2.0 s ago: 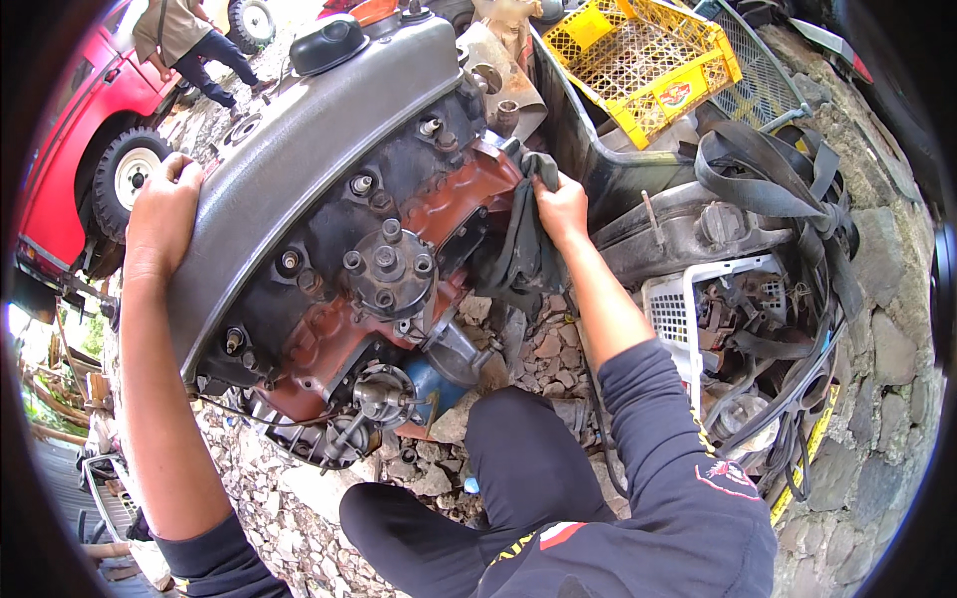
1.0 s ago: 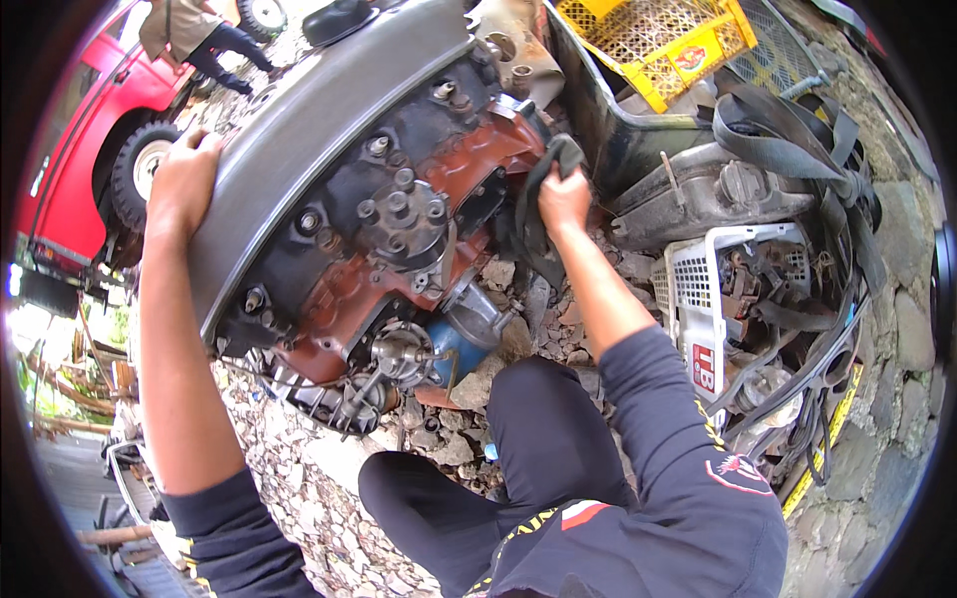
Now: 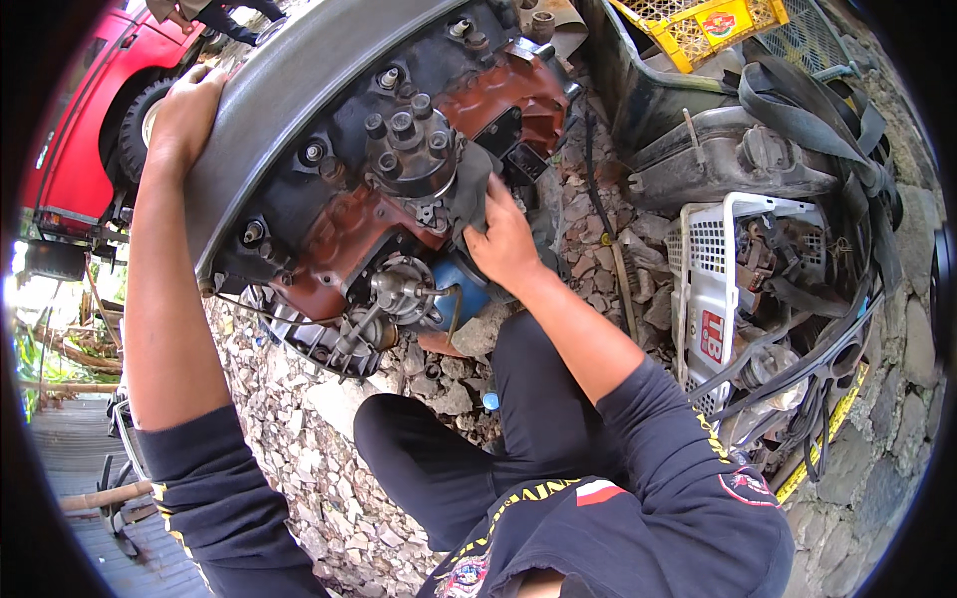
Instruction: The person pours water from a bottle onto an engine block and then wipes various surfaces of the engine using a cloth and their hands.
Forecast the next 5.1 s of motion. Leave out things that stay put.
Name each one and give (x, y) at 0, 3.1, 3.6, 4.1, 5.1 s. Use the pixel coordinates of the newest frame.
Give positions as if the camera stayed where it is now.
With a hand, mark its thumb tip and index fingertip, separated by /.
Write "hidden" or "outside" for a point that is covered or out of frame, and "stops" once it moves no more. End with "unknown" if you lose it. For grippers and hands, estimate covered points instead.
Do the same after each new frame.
dark green cloth: (473, 194) (497, 242) (496, 250) (501, 252) (548, 248)
right hand: (465, 212)/(461, 172) (477, 166)/(488, 166) (477, 185)/(485, 181) (476, 192)/(483, 190) (479, 180)/(478, 173)

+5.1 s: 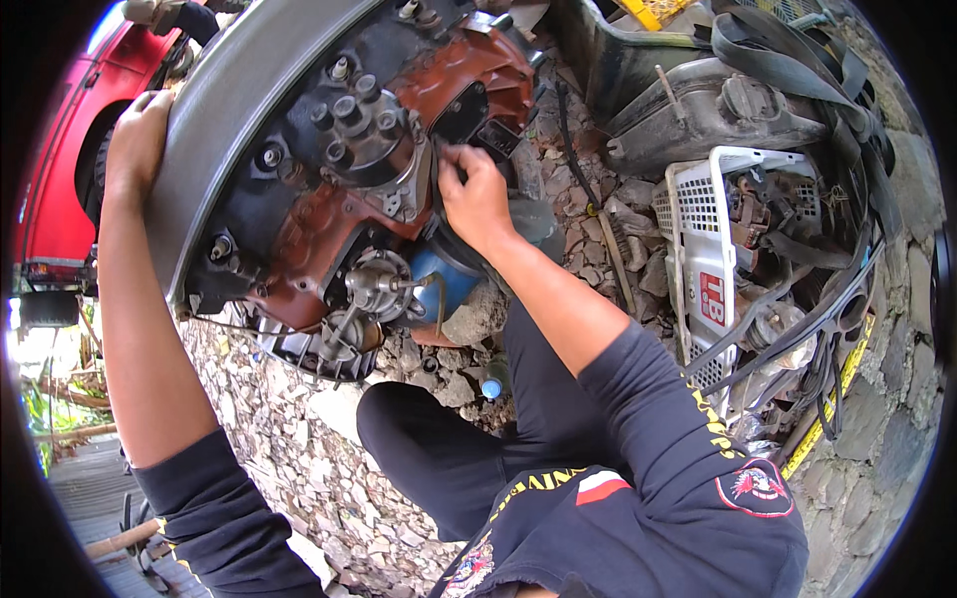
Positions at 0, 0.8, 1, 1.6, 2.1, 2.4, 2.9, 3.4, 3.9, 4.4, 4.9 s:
dark green cloth: (526, 227) (479, 221) (483, 230) (492, 212) (486, 192) (486, 186) (483, 187) (516, 188) (484, 177) (507, 165) (467, 115)
right hand: (446, 166)/(445, 159) (435, 148)/(418, 124) (440, 150)/(423, 128) (454, 141)/(431, 117) (437, 131)/(417, 131) (450, 128)/(405, 130) (456, 131)/(408, 129) (453, 136)/(411, 131) (461, 127)/(442, 121) (475, 109)/(444, 99) (483, 150)/(475, 130)

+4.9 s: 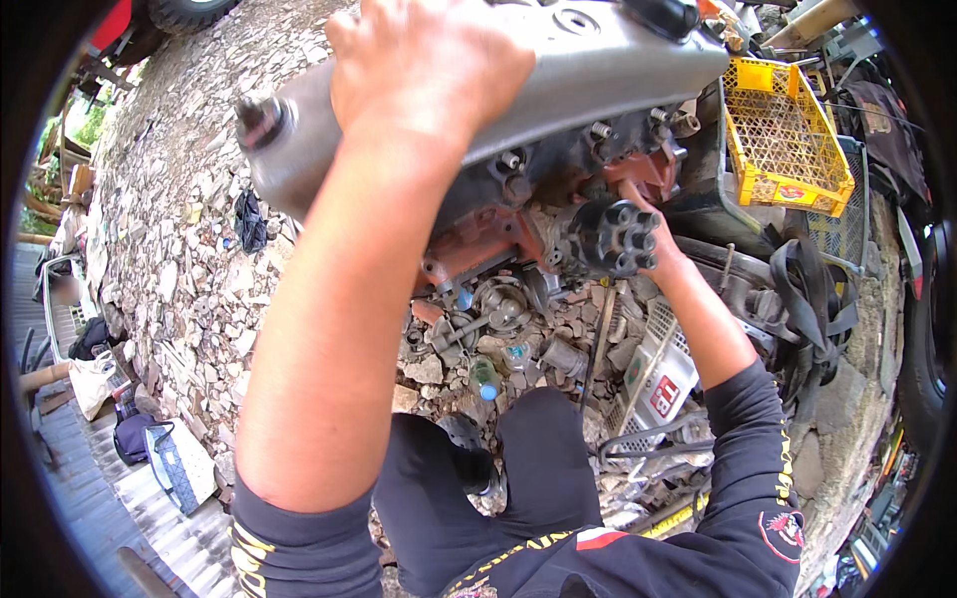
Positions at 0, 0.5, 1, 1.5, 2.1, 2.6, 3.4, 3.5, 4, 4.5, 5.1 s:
dark green cloth: (598, 191) (605, 198) (574, 195) (528, 193) (549, 207) (560, 197) (624, 220) (624, 214) (601, 198) (618, 215) (539, 200)
left hand: (488, 12)/outside (469, 38)/(435, 29) (460, 40)/(431, 27) (460, 43)/(430, 27) (471, 36)/(438, 21) (476, 32)/(446, 15) (468, 43)/(438, 23) stops
right hand: (595, 227)/(594, 204) (606, 212)/(603, 189) (572, 204)/(557, 193) (542, 219)/(532, 216) (601, 224)/(546, 210) (609, 221)/(552, 199) (641, 216)/(638, 207) (626, 205)/(627, 202) (612, 218)/(604, 207) (620, 229)/(611, 199) (544, 210)/(541, 196)

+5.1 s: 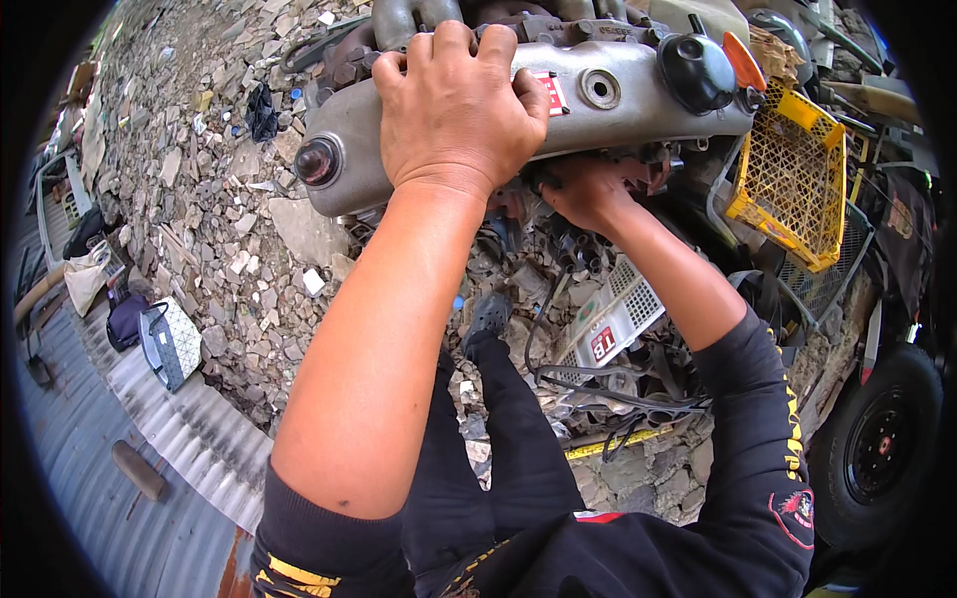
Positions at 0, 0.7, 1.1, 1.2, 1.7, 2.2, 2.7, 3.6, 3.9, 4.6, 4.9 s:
dark green cloth: (541, 178) (549, 175) (548, 178) (550, 176) (576, 190) (533, 185) (540, 175) (546, 180) (557, 179) (590, 212) (575, 201)
right hand: (542, 191)/(544, 172) (537, 199)/(535, 181) (542, 198)/(539, 185) (539, 198)/(538, 188) (583, 204)/(578, 186) (546, 192)/(530, 185) (546, 188)/(535, 182) (552, 195)/(548, 199) (552, 187)/(544, 180) (589, 226)/(573, 202) (587, 232)/(556, 191)

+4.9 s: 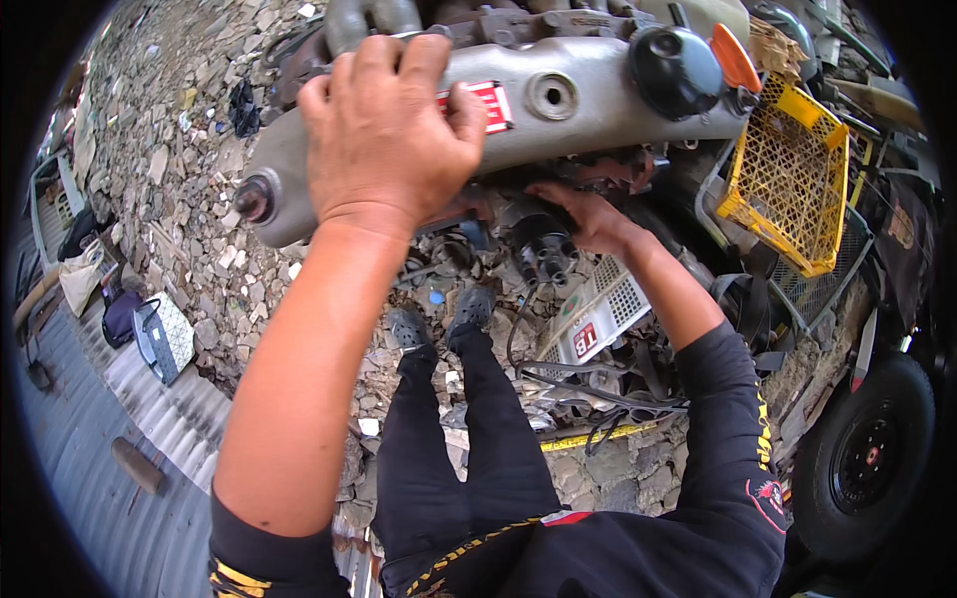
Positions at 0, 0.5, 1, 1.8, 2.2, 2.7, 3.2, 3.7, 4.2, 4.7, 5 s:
dark green cloth: (550, 202) (596, 206) (553, 184) (557, 187) (572, 199) (610, 232) (569, 333) (484, 228) (496, 234) (493, 311) (536, 345)
left hand: (448, 88)/(431, 52) (442, 93)/(425, 60) (444, 88)/(428, 58) (450, 92)/(437, 59) (447, 88)/(431, 56) (446, 87)/(427, 57) (453, 82)/(428, 52) (469, 76)/(434, 32) (477, 74)/(437, 19) (470, 72)/(433, 21) (473, 67)/(434, 5)
right hand: (562, 235)/(530, 192) (608, 216)/(601, 187) (563, 227)/(533, 194) (571, 219)/(543, 190) (572, 225)/(547, 193) (649, 267)/(656, 240) (599, 338)/(599, 321) (459, 253)/(485, 207) (469, 244)/(496, 207) (526, 351)/(541, 341) (583, 371)/(579, 361)

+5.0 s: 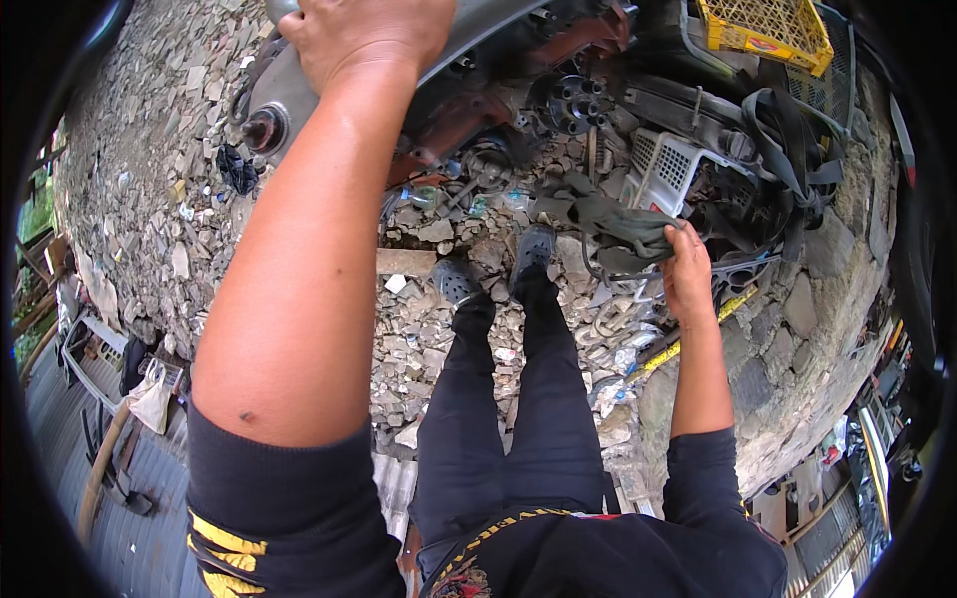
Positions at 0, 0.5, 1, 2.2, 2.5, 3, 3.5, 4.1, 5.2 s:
dark green cloth: (610, 221) (585, 206) (595, 214) (624, 212) (621, 192) (603, 209) (594, 187) (594, 200) (502, 120)
left hand: outside (471, 24)/outside (571, 232)/(569, 222) (625, 253)/(601, 224) (635, 258)/(624, 243) (598, 196)/(607, 194) (608, 201)/(602, 215) (528, 192)/(514, 189) (242, 34)/(267, 46)
right hand: (668, 227)/(659, 219) (654, 264)/(649, 256) (683, 230)/(678, 213) (679, 213)/(665, 206) (681, 194)/(663, 186) (622, 284)/(625, 268) (597, 263)/(593, 244) (629, 228)/(618, 212) (489, 135)/(496, 94)

